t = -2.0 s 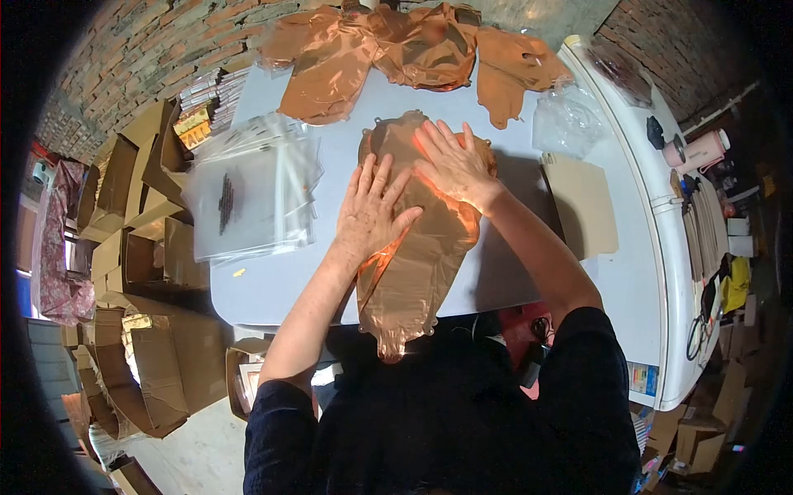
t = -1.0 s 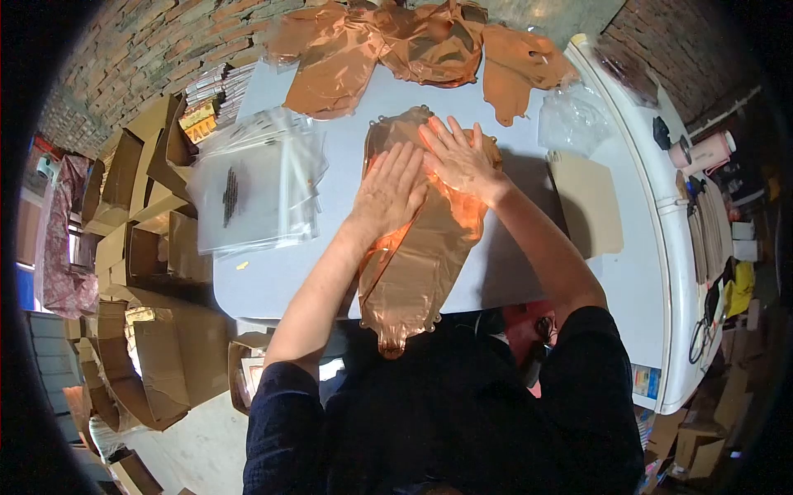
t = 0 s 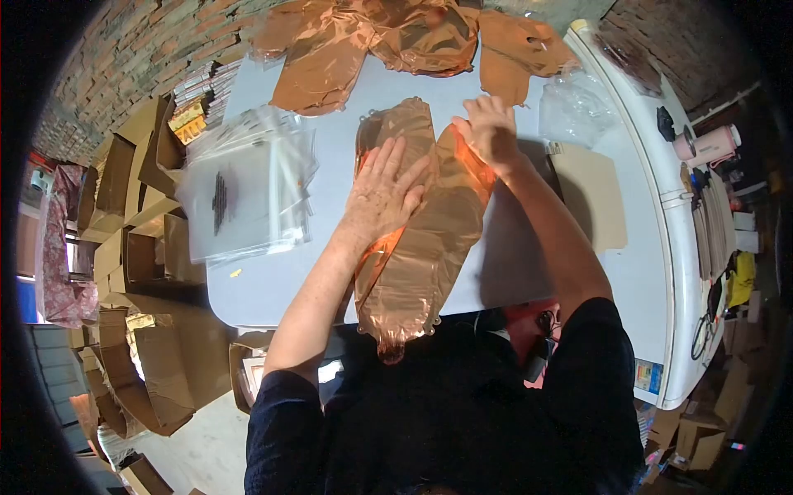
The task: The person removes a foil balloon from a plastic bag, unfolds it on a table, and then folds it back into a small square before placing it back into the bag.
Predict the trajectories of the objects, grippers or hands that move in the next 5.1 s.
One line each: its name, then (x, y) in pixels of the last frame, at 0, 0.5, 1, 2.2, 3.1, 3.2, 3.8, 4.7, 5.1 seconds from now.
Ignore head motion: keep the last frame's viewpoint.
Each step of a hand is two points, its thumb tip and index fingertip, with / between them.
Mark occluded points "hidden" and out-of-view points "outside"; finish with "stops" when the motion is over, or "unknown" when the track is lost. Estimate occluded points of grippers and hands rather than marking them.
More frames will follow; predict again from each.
copper foil balloon: (419, 223) (416, 224) (402, 228) stops
left hand: (422, 187)/(424, 156) (417, 185)/(421, 153) (421, 187)/(417, 140) (405, 185)/(403, 149) (412, 176)/(420, 138) (418, 200)/(420, 160) (418, 202)/(420, 160) (419, 210)/(416, 168) (418, 208)/(416, 167)
right hand: (453, 124)/(464, 106) (455, 119)/(461, 130) (455, 164)/(458, 139) (437, 201)/(428, 166) (435, 203)/(429, 170) (433, 203)/(429, 169) (433, 203)/(430, 170) (427, 132)/(424, 105) (436, 200)/(428, 166)

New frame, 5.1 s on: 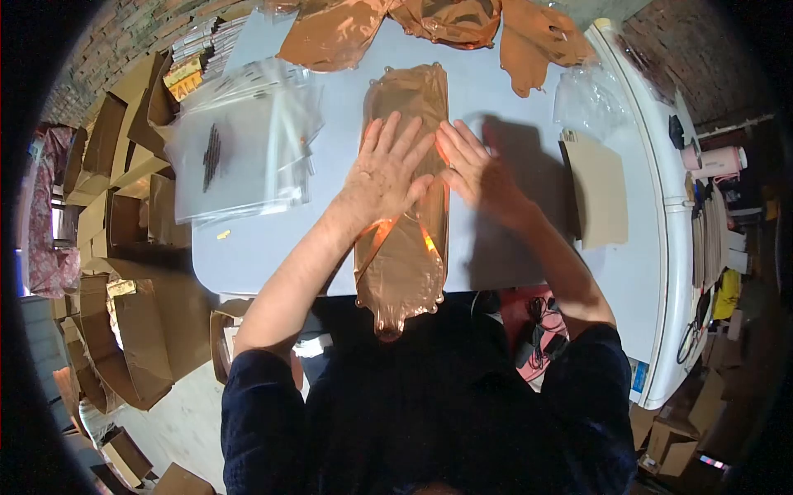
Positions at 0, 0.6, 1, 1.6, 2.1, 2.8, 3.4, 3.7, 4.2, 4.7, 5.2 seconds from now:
right hand: (447, 171)/(442, 134) (452, 320)/(434, 279) (446, 219)/(442, 172) (425, 91)/(417, 65) (413, 77)/(406, 51) (437, 104)/(426, 79) (463, 177)/(450, 159) (451, 292)/(424, 261) (430, 278)/(423, 265) (439, 211)/(427, 196) (438, 202)/(422, 187)

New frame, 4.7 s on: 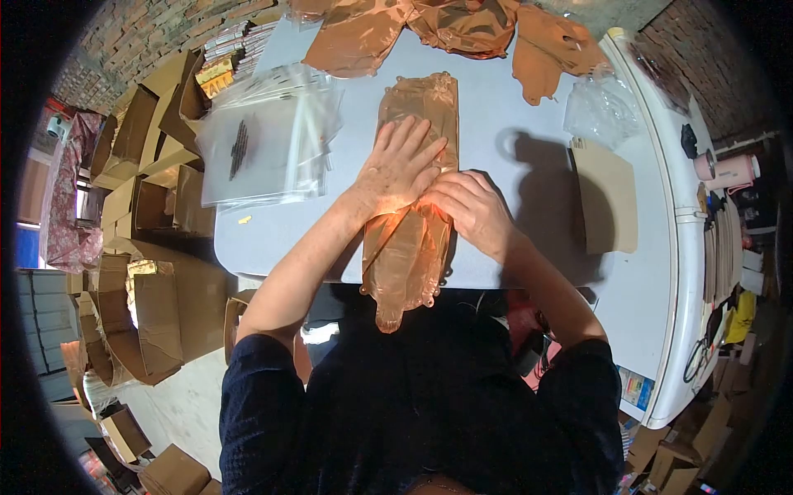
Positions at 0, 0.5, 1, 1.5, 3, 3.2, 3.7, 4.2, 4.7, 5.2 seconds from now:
copper foil balloon: (411, 198) (413, 195) (413, 195) (415, 200) (420, 134) (422, 127) (416, 133) (413, 131) (416, 130) (413, 138)
left hand: (434, 170)/(443, 138) (433, 166)/(434, 129) (427, 138)/(424, 105) (359, 207)/(388, 171) (388, 161)/(394, 165) (384, 153)/(379, 132) (377, 186)/(366, 178) (377, 182)/(368, 186) (375, 190)/(368, 189) (377, 193)/(367, 193)
right hand: (445, 209)/(433, 194) (445, 201)/(429, 186) (447, 198)/(429, 186) (447, 202)/(432, 190) (453, 161)/(452, 166) (457, 161)/(458, 173) (453, 155)/(453, 163) (451, 149)/(454, 147) (454, 163)/(456, 165) (449, 169)/(457, 154)

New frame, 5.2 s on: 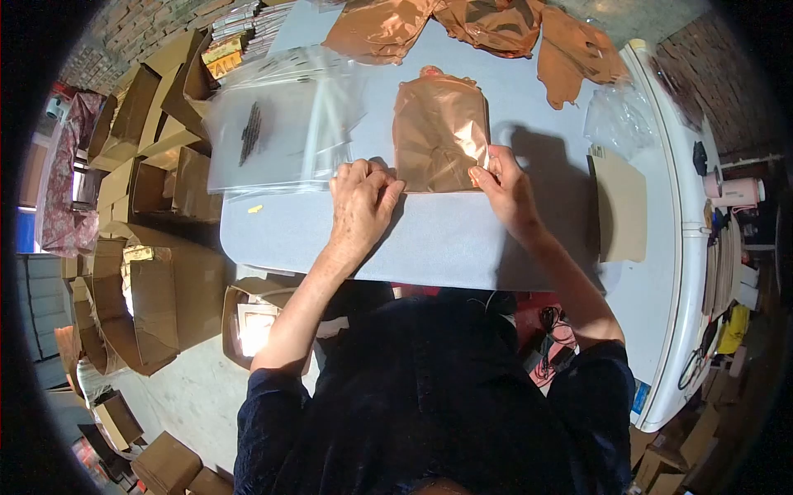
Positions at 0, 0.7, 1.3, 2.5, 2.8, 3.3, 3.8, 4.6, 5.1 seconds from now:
copper foil balloon: (441, 134) (440, 134) (441, 132) (444, 127) (445, 130) (444, 129) (444, 127) (453, 155) (462, 217)
left hand: (400, 188)/(390, 187) (444, 176)/(450, 136) (442, 180)/(453, 146) (462, 180)/(468, 143) (464, 180)/(470, 146) (465, 180)/(464, 132) (462, 179)/(463, 132) (390, 191)/(373, 140) (436, 172)/(448, 136)
right hand: (475, 169)/(483, 154) (474, 169)/(486, 149) (453, 208)/(465, 161) (459, 183)/(470, 137) (485, 131)/(500, 105) (463, 112)/(479, 111) (459, 107)/(461, 112) (502, 168)/(498, 160) (512, 237)/(498, 229)

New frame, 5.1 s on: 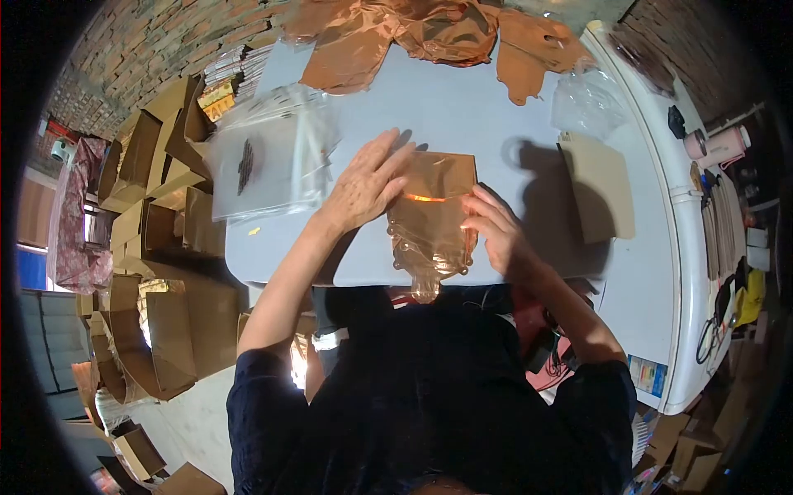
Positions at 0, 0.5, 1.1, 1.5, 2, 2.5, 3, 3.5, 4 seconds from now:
left hand: (403, 180)/(409, 145) (421, 190)/(428, 156) (444, 201)/(452, 162) (446, 201)/(451, 165) (448, 200)/(453, 162) (444, 194)/(451, 158) (441, 191)/(448, 157) (444, 193)/(453, 166) (447, 194)/(453, 166)
right hand: (485, 229)/(469, 223) (461, 234)/(468, 190) (464, 228)/(470, 187) (483, 184)/(479, 157) (483, 255)/(483, 223) (464, 250)/(481, 215) (456, 229)/(446, 223) (451, 226)/(423, 234) (432, 266)/(441, 230)

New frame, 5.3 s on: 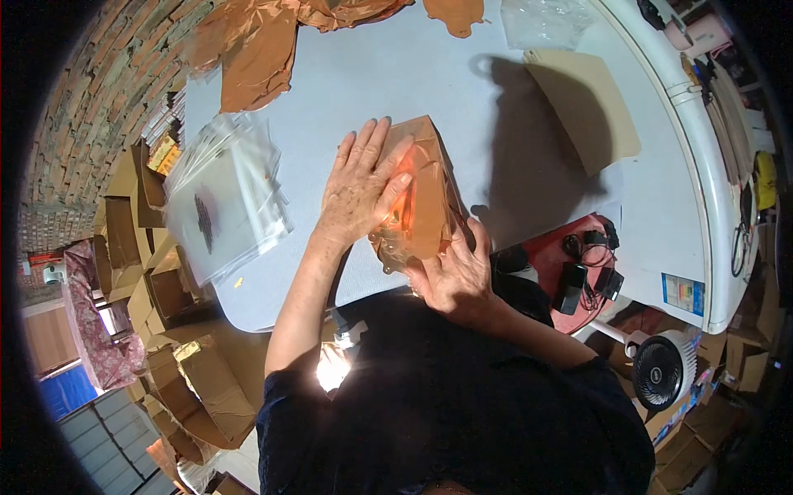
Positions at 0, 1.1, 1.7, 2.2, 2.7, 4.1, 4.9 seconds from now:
copper foil balloon: (413, 197) (418, 194) (416, 197) (411, 200) (405, 204) (411, 236) (403, 205)
right hand: (410, 269)/(420, 238) (397, 291)/(401, 250) (415, 234)/(415, 180) (425, 225)/(428, 163) (422, 222)/(419, 167) (457, 267)/(446, 255) (445, 214)/(450, 214)

